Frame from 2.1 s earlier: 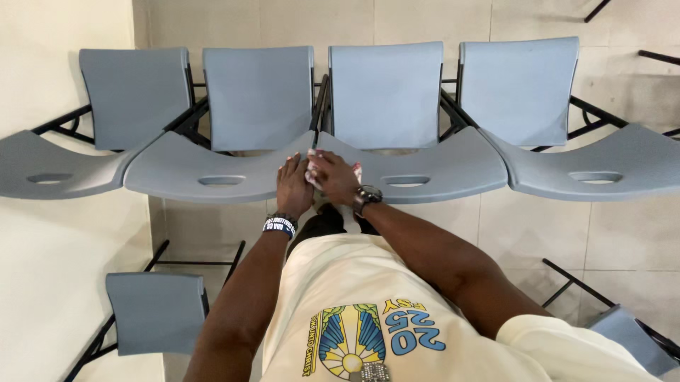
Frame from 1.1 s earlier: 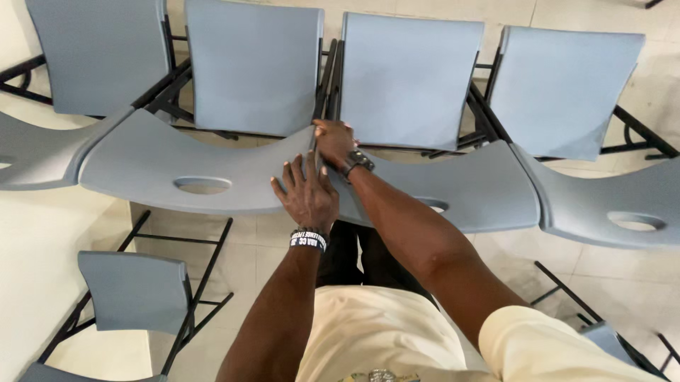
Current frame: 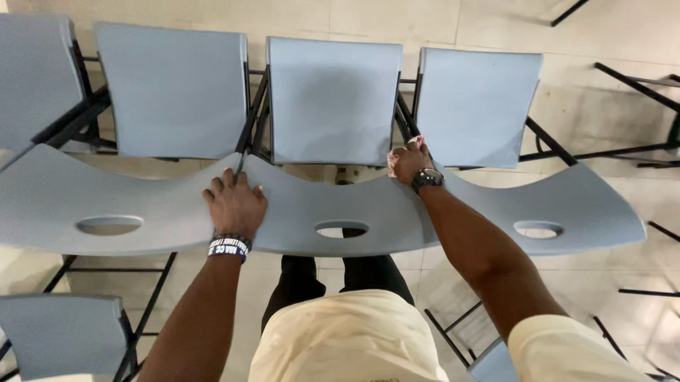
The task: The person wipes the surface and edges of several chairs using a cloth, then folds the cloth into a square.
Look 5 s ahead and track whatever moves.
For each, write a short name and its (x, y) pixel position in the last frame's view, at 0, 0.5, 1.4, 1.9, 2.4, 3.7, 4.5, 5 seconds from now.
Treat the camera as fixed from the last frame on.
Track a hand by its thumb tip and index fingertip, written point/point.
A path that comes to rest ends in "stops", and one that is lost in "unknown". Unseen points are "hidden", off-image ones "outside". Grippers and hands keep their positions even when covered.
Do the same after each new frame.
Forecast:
pink floral cloth: (404, 154) (396, 44) (390, 57) (277, 110) (385, 91) (258, 161) (450, 198) (565, 219)
left hand: (258, 190)/(241, 180) (269, 159)/(243, 146) (263, 143)/(251, 143) (264, 146)/(251, 144) (263, 145)/(250, 143) (243, 186)/(254, 154) (371, 261)/(371, 222) (457, 254)/(454, 213)
right hand: (396, 166)/(394, 158) (396, 55)/(399, 35) (390, 84)/(388, 63) (273, 121)/(267, 107) (381, 103)/(382, 90) (250, 184)/(248, 177) (426, 208)/(436, 198) (563, 223)/(571, 214)

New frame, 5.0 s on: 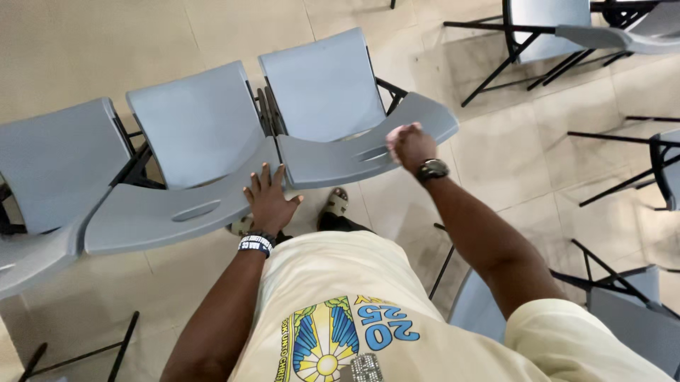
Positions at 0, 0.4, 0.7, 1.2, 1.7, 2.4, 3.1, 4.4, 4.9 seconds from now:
pink floral cloth: (397, 139) (341, 150) (285, 157) (305, 127) (410, 90) (428, 101) (385, 75) (275, 53) (308, 134)
left hand: (303, 198)/(281, 163) (311, 186)/(282, 156) (312, 191)/(278, 156) (313, 187)/(269, 150) (307, 191)/(276, 156) (315, 155)/(300, 150) (315, 141)/(298, 136) (284, 130)/(279, 131) (285, 128)/(278, 128)
right hand: (396, 142)/(402, 133) (340, 157)/(335, 150) (279, 167)/(283, 157) (291, 136)/(296, 140) (403, 104)/(407, 99) (426, 117)/(416, 110) (385, 90)/(383, 84) (282, 69)/(262, 53) (323, 129)/(310, 136)

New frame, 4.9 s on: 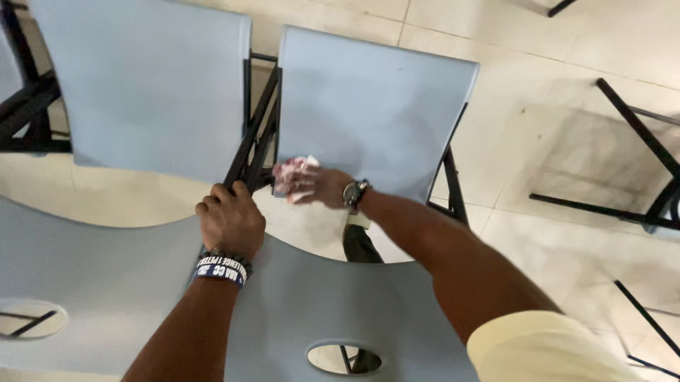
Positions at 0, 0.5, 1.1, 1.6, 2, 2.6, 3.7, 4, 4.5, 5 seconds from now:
pink floral cloth: (296, 177) (450, 100) (337, 176) (401, 78) (447, 233) (134, 373) outside outside outside outside
left hand: (244, 200)/(234, 194) (244, 199)/(233, 196) (247, 200)/(233, 192) (257, 213)/(253, 204) (271, 344)/(256, 316) outside/(171, 373) outside outside outside outside
right hand: (321, 182)/(298, 180) (416, 129)/(425, 93) (339, 189)/(347, 176) (405, 102)/(405, 68) (435, 225)/(457, 234) outside/(134, 353) outside outside outside outside

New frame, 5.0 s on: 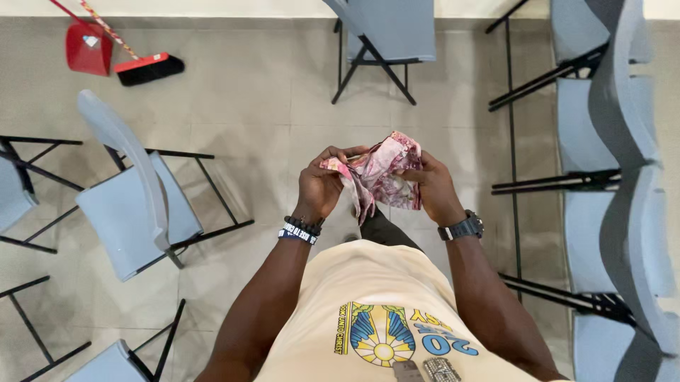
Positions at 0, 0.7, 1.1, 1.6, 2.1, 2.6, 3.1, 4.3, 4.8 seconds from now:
pink floral cloth: (376, 174) outside outside outside outside outside outside outside outside
left hand: (335, 164)/(343, 160) outside outside outside outside outside outside outside outside
right hand: (403, 174)/(397, 154) outside outside outside outside outside outside outside outside

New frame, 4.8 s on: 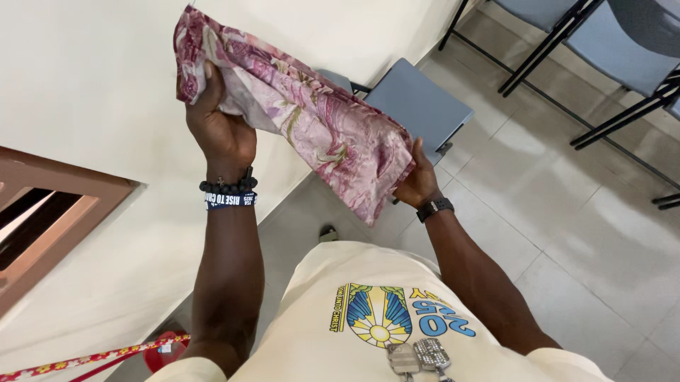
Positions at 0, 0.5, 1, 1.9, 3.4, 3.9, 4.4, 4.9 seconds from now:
pink floral cloth: (303, 115) (288, 147) (294, 155) (322, 165) (313, 141) (319, 141) (330, 153) (339, 160)
left hand: (206, 70)/(205, 46) (189, 105)/(203, 89) (213, 98)/(218, 73) (191, 139)/(224, 148) (217, 93)/(247, 132) (217, 93)/(248, 124) (246, 96)/(257, 114) (277, 124)/(278, 111)
right hand: (414, 143)/(388, 139) (398, 170)/(394, 159) (412, 199)/(403, 182) (456, 176)/(453, 165) (413, 159)/(410, 150) (419, 168)/(416, 147) (453, 186)/(453, 180) (439, 222)/(432, 204)

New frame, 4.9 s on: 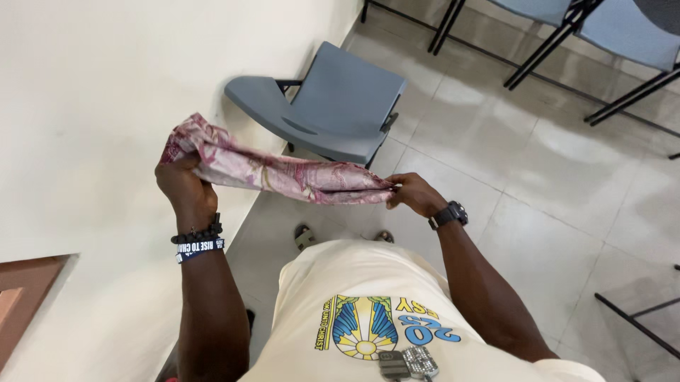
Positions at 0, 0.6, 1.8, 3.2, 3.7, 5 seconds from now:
pink floral cloth: (276, 173) (342, 150) (348, 163) (272, 110) (366, 157) (330, 136)
left hand: (195, 156)/(192, 142) (255, 109)/(263, 98) (281, 144)/(285, 144) (253, 99)/(255, 81) (268, 95)/(265, 91) (268, 87)/(266, 86)
right hand: (395, 205)/(384, 189) (449, 180)/(446, 183) (348, 142)/(353, 138) (270, 105)/(271, 101) (368, 155)/(370, 156) (337, 149)/(328, 140)

